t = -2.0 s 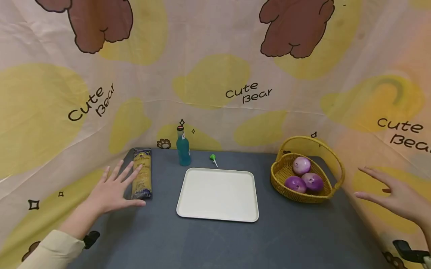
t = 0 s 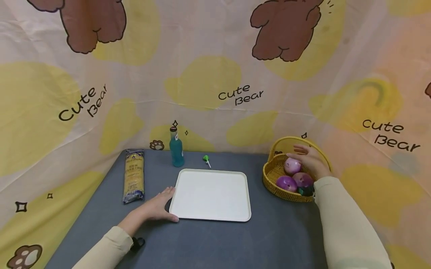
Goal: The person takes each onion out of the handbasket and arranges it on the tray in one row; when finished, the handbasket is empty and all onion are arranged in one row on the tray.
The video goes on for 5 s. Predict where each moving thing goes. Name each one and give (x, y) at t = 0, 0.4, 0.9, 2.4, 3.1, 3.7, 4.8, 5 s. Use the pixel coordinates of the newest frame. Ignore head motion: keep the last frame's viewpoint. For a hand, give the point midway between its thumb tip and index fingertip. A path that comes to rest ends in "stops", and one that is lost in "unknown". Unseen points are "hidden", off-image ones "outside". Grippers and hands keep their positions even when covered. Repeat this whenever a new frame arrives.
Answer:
pale purple onion: (292, 166) (292, 166) (290, 167) (283, 156) (249, 163) (222, 169) (193, 182) (192, 184)
right hand: (288, 149) (289, 152) (290, 162) (283, 152) (248, 160) (221, 165) (192, 178) (190, 180)

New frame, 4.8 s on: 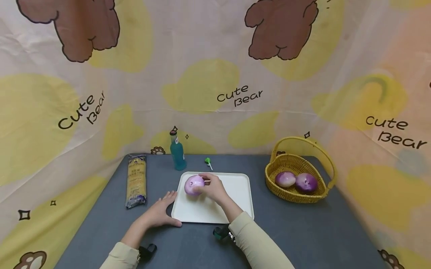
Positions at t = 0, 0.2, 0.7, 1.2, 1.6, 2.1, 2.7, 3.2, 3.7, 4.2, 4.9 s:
right hand: (193, 182) (191, 183) (189, 185) (192, 179) (200, 172) (212, 166) (229, 162) (246, 159) (264, 157) (275, 156) (279, 163)

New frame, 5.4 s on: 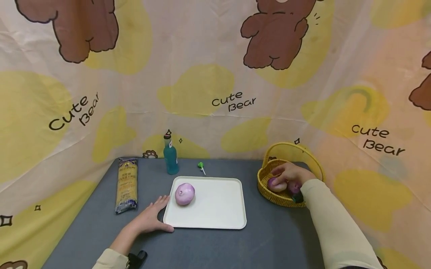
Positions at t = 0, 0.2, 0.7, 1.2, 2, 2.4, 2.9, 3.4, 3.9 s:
purple and white onion: (277, 185) (277, 184) (276, 178) (273, 169) (253, 171) (243, 175) (224, 184) (214, 189) (209, 191)
right hand: (270, 178) (271, 181) (270, 176) (268, 167) (248, 169) (236, 174) (217, 183) (207, 188) (203, 190)

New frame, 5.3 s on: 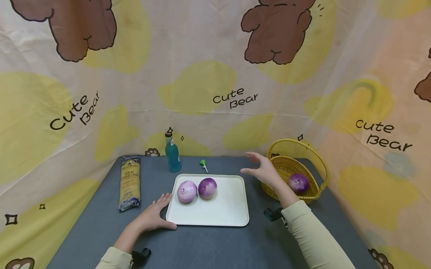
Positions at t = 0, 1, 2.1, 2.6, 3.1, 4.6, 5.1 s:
dark purple onion: (298, 183) (298, 183) (298, 184) (294, 181) (290, 174) (280, 170) (268, 172)
right hand: (241, 162) (274, 156) (292, 176) (290, 177) (285, 169) (278, 165) (266, 168)

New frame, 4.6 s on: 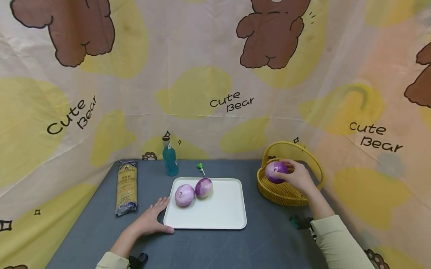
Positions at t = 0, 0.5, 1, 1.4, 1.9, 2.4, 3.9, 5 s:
dark purple onion: (276, 172) (265, 174) (251, 179) (242, 181) (233, 184) (228, 190) (230, 182) (225, 189)
right hand: (274, 167) (262, 170) (249, 175) (240, 178) (230, 180) (224, 185) (267, 183) (224, 188)

